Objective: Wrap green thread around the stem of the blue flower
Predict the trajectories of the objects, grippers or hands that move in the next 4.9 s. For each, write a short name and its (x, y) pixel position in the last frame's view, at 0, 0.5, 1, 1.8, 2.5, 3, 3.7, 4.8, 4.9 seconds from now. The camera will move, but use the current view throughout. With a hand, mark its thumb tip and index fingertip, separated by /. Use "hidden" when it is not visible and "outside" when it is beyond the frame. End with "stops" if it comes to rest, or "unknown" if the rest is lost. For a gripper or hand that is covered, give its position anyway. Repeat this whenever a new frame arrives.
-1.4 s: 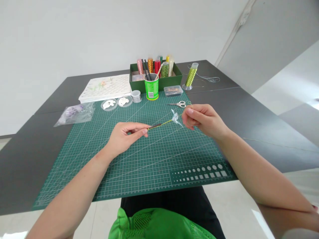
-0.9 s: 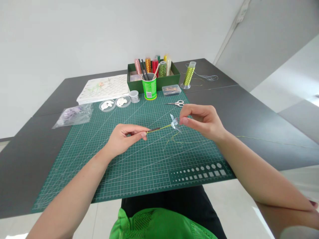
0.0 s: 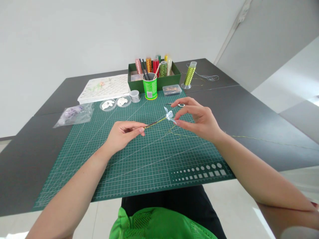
blue flower with stem: (159, 121) (162, 130) (160, 127) (131, 99) (155, 116) (165, 125) (152, 114) (157, 127) (157, 126)
green thread strand: (177, 135) (177, 135) (177, 135) (173, 106) (221, 129) (220, 130) (183, 137) stops
left hand: (145, 129)/(148, 127) (147, 134)/(151, 133) (147, 133)/(149, 131) (128, 113)/(129, 110) (147, 125)/(150, 123) (152, 135)/(155, 133) (144, 125)/(147, 125) (146, 134)/(148, 137) (146, 134)/(148, 136)
right hand: (174, 122)/(176, 123) (175, 123)/(178, 123) (179, 124)/(178, 123) (183, 108)/(181, 119) (169, 120)/(157, 111) (179, 106)/(173, 98) (200, 92)/(194, 105) (175, 121)/(175, 125) (176, 120)/(175, 123)

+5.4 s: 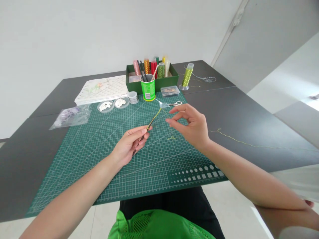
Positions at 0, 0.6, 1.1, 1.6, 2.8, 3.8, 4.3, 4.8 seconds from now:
blue flower with stem: (156, 117) (161, 121) (160, 120) (160, 119) (154, 118) (168, 147) (170, 158) (160, 124)
green thread strand: (172, 138) (172, 138) (171, 138) (173, 128) (175, 122) (181, 129) (179, 139) (168, 135)
left hand: (149, 130)/(152, 130) (156, 132)/(159, 132) (155, 131)/(158, 130) (153, 131)/(156, 130) (146, 133)/(149, 134) (155, 151)/(158, 152) (154, 156)/(160, 157) (150, 135)/(154, 135)
right hand: (166, 120)/(170, 114) (168, 115)/(167, 115) (172, 114)/(171, 117) (178, 110)/(178, 114) (179, 105)/(180, 108) (177, 118)/(176, 131) (173, 109)/(171, 125) (176, 111)/(156, 125)

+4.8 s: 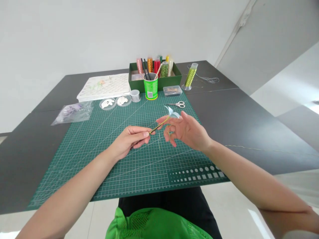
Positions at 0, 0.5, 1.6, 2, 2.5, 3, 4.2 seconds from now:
blue flower with stem: (162, 123) (164, 129) (165, 131) (160, 122) (168, 130) (170, 135) (143, 107)
green thread strand: (170, 134) (226, 145) (192, 119) (187, 110) (164, 138) (164, 138) (164, 114)
left hand: (152, 134)/(155, 134) (155, 139)/(160, 140) (151, 134)/(153, 133) (143, 129)/(148, 126) (143, 135)/(155, 133) (146, 139)/(158, 137) (131, 115)/(134, 111)
right hand: (179, 110)/(159, 124) (170, 119)/(175, 129) (194, 109)/(182, 132) (188, 102)/(177, 120) (192, 110)/(181, 102) (185, 124)/(177, 128) (170, 121)/(165, 118)

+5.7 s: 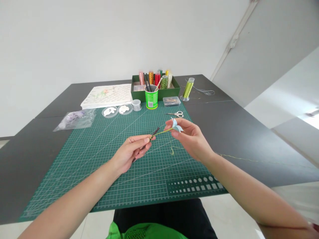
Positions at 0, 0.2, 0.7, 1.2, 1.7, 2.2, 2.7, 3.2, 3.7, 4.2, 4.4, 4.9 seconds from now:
blue flower with stem: (163, 131) (164, 133) (164, 138) (164, 141) (161, 134) (163, 138) (159, 136) (159, 134) (158, 127) (156, 123) (145, 117) (156, 123)
green thread strand: (172, 150) (172, 150) (172, 150) (172, 150) (172, 150) (184, 148) (194, 128) (204, 123) (177, 135) (172, 128) (169, 126) (166, 129)
left hand: (152, 139)/(155, 141) (153, 140)/(157, 141) (155, 142)/(158, 143) (153, 142)/(157, 141) (150, 138)/(152, 139) (149, 141)/(153, 139) (148, 140)/(151, 143) (148, 139)/(151, 139) (150, 135)/(153, 136) (147, 134)/(149, 134) (141, 131)/(142, 128) (147, 133)/(150, 134)
right hand: (170, 133)/(168, 125) (172, 134)/(174, 130) (170, 137)/(173, 136) (178, 141)/(175, 143) (191, 133)/(186, 126) (186, 134)/(185, 140) (201, 125)/(200, 127) (218, 113)/(216, 118) (203, 123)/(196, 118) (175, 127)/(173, 130) (175, 126)/(175, 131) (181, 146)/(166, 139)

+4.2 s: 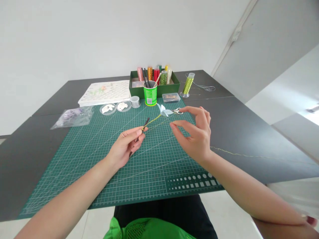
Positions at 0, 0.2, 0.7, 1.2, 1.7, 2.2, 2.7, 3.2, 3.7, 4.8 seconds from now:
blue flower with stem: (154, 119) (143, 113) (154, 119) (157, 122) (162, 128) (161, 127) (157, 124) (153, 118) (165, 128) (156, 127)
green thread strand: (170, 124) (168, 122) (164, 125) (166, 137) stops
left hand: (145, 131)/(147, 131) (139, 128)/(140, 125) (145, 130)/(148, 130) (149, 133)/(152, 133) (153, 137)/(157, 138) (151, 136)/(154, 135) (147, 133)/(149, 131) (145, 131)/(147, 129) (156, 139)/(156, 149) (151, 136)/(151, 139)
right hand: (174, 124)/(171, 127) (174, 123)/(173, 127) (179, 142)/(164, 136) (172, 123)/(170, 123) (172, 122)/(172, 128) (174, 124)/(174, 129) (174, 126)/(174, 131) (185, 124)/(183, 124) (156, 135)/(156, 141) (179, 120)/(169, 119)

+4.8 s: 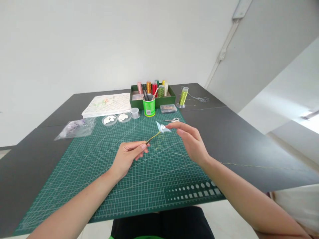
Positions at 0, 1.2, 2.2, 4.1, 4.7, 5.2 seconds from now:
blue flower with stem: (154, 137) (156, 137) (151, 132) (127, 118) (135, 126) (148, 139)
green thread strand: (159, 145) (159, 145) (161, 139) (204, 106) (203, 129) (201, 167)
left hand: (150, 145)/(150, 148) (152, 146)/(151, 154) (148, 144)/(149, 148) (123, 125)/(123, 126) (127, 128)/(127, 130) (139, 138)/(141, 143)
right hand: (174, 130)/(166, 129) (167, 136)/(169, 137) (159, 147)/(152, 146) (254, 103)/(248, 99) unknown

